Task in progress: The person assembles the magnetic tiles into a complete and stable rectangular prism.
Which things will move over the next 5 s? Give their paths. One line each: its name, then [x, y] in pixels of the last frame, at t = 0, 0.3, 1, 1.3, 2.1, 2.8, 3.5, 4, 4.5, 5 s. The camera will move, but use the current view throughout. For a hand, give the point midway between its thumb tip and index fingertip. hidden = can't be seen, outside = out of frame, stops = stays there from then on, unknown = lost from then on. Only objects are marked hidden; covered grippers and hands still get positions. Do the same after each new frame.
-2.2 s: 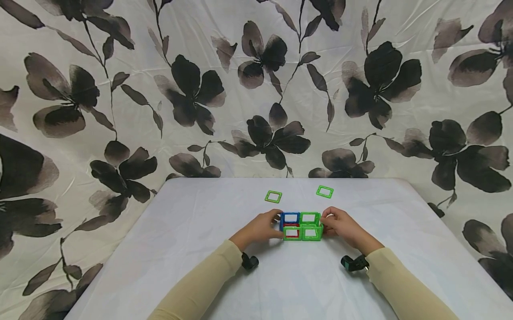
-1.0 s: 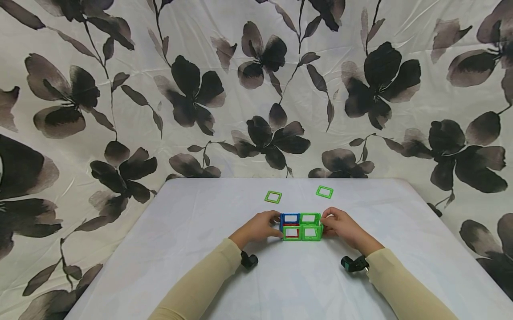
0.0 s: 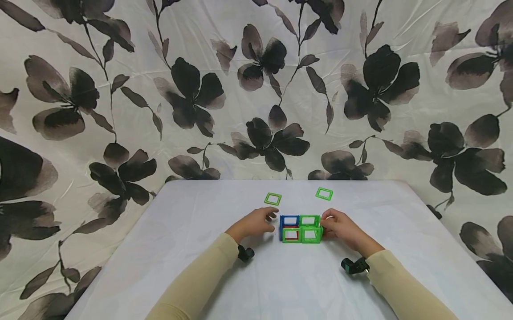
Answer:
green square magnetic tile: [273, 199] [273, 199] [275, 200] [276, 200] [275, 202] [281, 200] [287, 202] [293, 207] [301, 213] [308, 219]
left hand: [269, 219] [266, 206] [267, 198] [269, 199] [268, 202] [273, 200] [280, 202] [287, 207] [294, 213] [301, 218]

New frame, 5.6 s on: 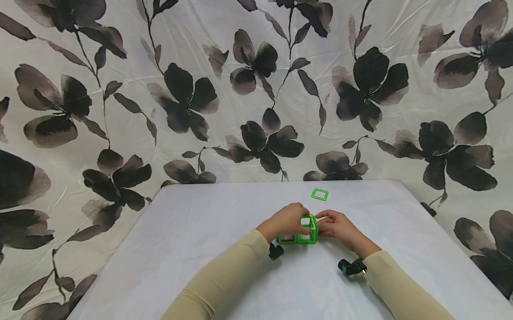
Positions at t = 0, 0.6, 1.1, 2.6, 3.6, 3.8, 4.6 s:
left hand: [301, 222] [302, 222] [302, 221] [282, 217] unknown
right hand: [308, 219] [308, 219] [308, 219] [308, 219] [307, 218] [308, 214] [309, 200]

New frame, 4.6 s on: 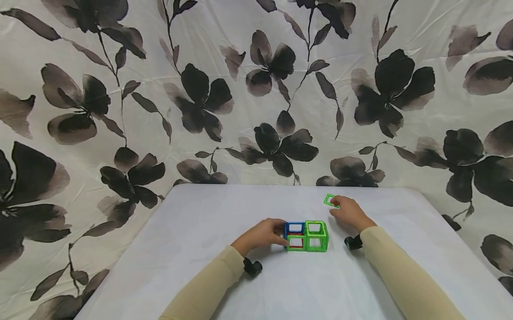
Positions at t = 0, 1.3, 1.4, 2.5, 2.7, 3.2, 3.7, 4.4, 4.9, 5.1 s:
green square magnetic tile: [332, 201] [329, 202] [329, 202] [324, 207] [321, 207] [311, 212] [302, 217] [296, 227] stops
right hand: [322, 206] [323, 201] [323, 201] [315, 206] [310, 206] [299, 211] [291, 218] [285, 227] stops

